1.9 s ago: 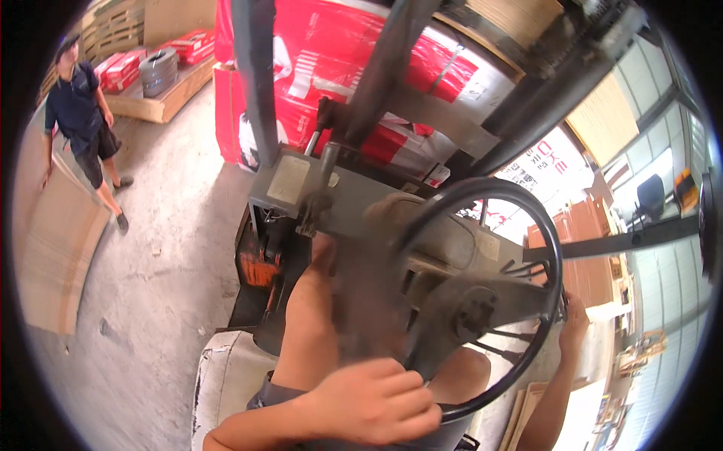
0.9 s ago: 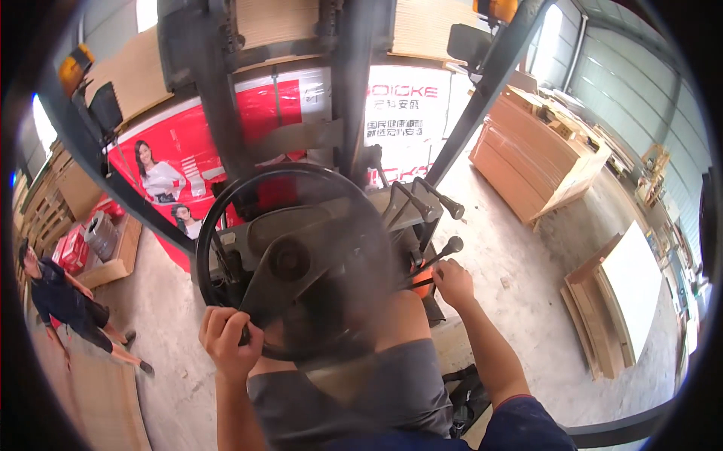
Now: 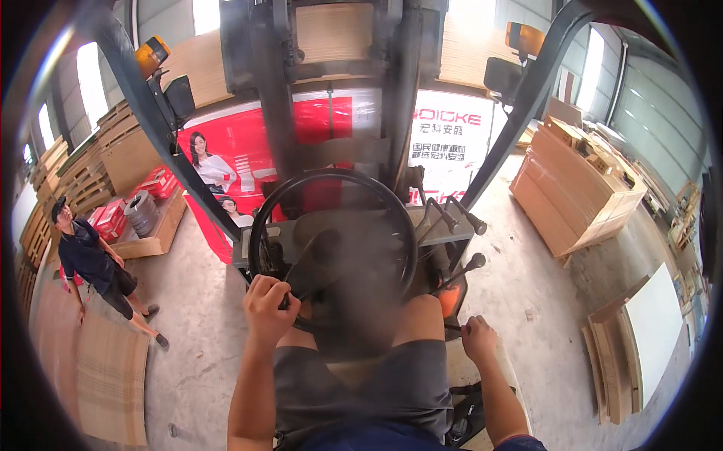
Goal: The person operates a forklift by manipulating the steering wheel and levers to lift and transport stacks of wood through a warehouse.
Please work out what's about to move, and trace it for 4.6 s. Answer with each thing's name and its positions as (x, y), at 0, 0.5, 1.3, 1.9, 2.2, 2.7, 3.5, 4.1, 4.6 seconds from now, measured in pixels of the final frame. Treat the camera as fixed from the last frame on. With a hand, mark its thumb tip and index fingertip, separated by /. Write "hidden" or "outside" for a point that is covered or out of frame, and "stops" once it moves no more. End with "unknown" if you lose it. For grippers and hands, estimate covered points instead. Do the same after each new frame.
outer bent hydraulic lever: (474, 222) (474, 222) (474, 222) (474, 222) (474, 222) (474, 222) (458, 194) (452, 192) (465, 217)
inner bent hydraulic lever: (450, 221) (450, 221) (450, 221) (456, 231) (456, 231) (458, 238) hidden hidden hidden
short gear lever with round knob: (477, 334) (481, 334) (482, 351) stops
right hand: (464, 326)/(470, 328) (464, 334)/(474, 333) (464, 295)/(475, 272) (457, 238)/(455, 222) (457, 239)/(456, 225) (458, 246)/(457, 229) (445, 192)/(448, 190) (444, 190)/(443, 190) (448, 213)/(448, 206)

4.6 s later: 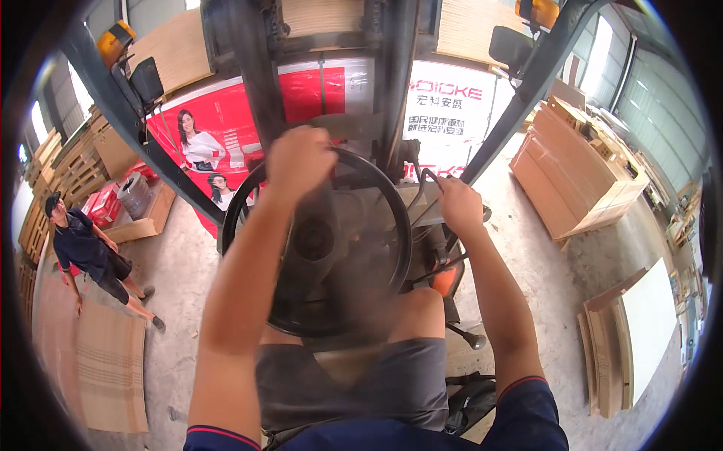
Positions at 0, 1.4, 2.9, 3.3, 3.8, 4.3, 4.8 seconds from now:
black steering wheel: (315, 239) (311, 251) (303, 261) (305, 274) (303, 293) (311, 317) (321, 337)
outer bent hydraulic lever: (459, 195) (460, 160) (482, 236) stops
inner bent hydraulic lever: hidden (442, 213) (449, 257) (454, 255) (454, 265) (461, 257) (471, 267)
left hand: (323, 155)/(318, 153) (359, 172)/(355, 170) (223, 233)/(223, 231) (223, 248)/(221, 245) (216, 281)/(212, 278) (219, 307)/(217, 304) (223, 331)/(221, 329)
right hand: (440, 190)/(440, 183) (452, 154)/(453, 161) (447, 255)/(455, 236) (452, 254)/(458, 235) (454, 266)/(460, 245) (458, 261)/(463, 244) (469, 275)/(475, 257)

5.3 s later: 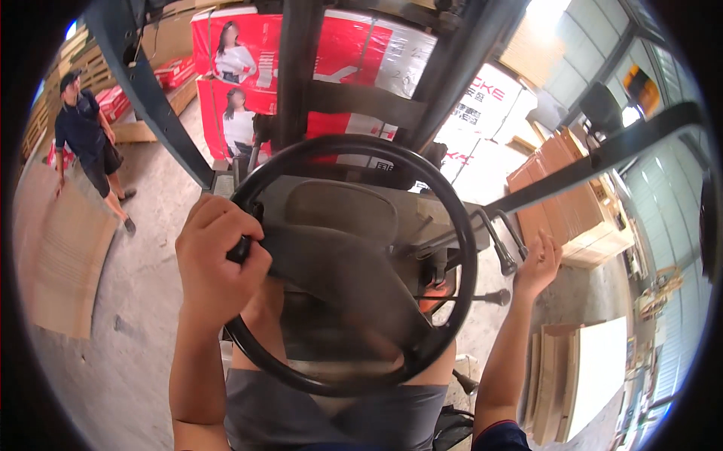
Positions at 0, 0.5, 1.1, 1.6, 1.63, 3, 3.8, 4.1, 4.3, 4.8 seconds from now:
black steering wheel: (348, 266) (328, 282) (320, 293) (308, 296) (305, 295) (320, 305) (318, 320) (327, 332) (328, 338) (325, 389)
outer bent hydraulic lever: (525, 250) (558, 219) (565, 240) (555, 292) (555, 292) hidden hidden hidden hidden hidden
inner bent hydraulic lever: (505, 259) hidden hidden (528, 310) (528, 309) (543, 274) (545, 268) (544, 285) (548, 291) (547, 307)
left hand: (249, 243)/(251, 235) (289, 319)/(287, 312) (322, 339)/(298, 333) (321, 350)/(290, 343) (321, 350)/(288, 343) (314, 359)/(286, 348) (293, 368)/(283, 368) (283, 378)/(284, 377) (285, 393)/(285, 391) (286, 426)/(289, 429)
right hand: (532, 238)/(535, 233) (546, 211)/(547, 213) (555, 233)/(555, 234) (524, 313)/(529, 297) (525, 314)/(530, 293) (539, 278)/(544, 260) (540, 270)/(544, 252) (538, 284)/(543, 266) (540, 288)/(546, 269) (541, 305)/(548, 285)

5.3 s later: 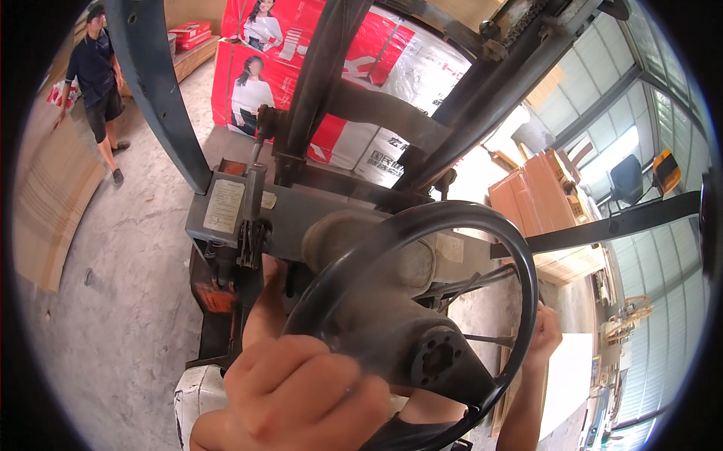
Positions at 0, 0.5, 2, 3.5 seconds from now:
black steering wheel: (412, 335) (413, 407) outside outside
outer bent hydraulic lever: hidden (550, 300) (536, 374) (536, 374)
inner bent hydraulic lever: (538, 316) (532, 340) (511, 421) (513, 446)
left hand: (351, 394)/(372, 390) outside outside unknown
right hand: (539, 315)/(541, 305) (551, 304)/(550, 299) (504, 433)/(518, 417) outside/(520, 450)

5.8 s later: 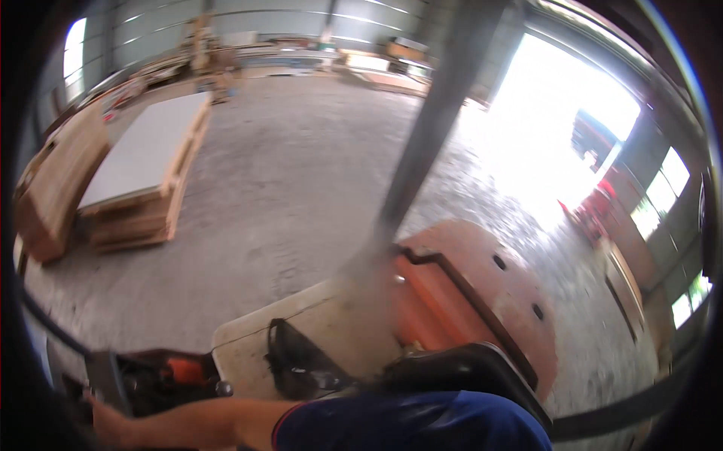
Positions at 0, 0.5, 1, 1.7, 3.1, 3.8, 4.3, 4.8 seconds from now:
black steering wheel: hidden hidden hidden outside (536, 312) (554, 263) (552, 231) (550, 206)
outer bent hydraulic lever: hidden hidden hidden (172, 285) (338, 232) (430, 209) (453, 186) (472, 169)

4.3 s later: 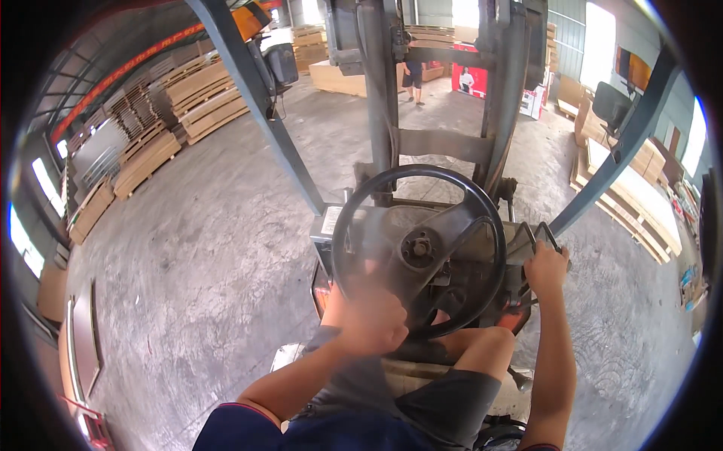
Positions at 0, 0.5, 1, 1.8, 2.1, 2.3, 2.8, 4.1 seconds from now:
black steering wheel: (419, 250) (419, 352) outside outside outside outside outside outside
outer bent hydraulic lever: (559, 251) (579, 319) (592, 397) hidden hidden hidden hidden (578, 420)
straight black shift lever: hidden hidden hidden outside outside outside outside (589, 421)
short gear lever with round knob: (522, 382) (522, 382) (522, 382) outside outside outside hidden hidden
left hand: (395, 322)/(394, 322) (384, 418)/(385, 418) outside unknown
right hand: (534, 260)/(539, 251) (547, 322)/(558, 306) (559, 394)/(571, 381) outside outside outside outside (569, 400)/(568, 391)

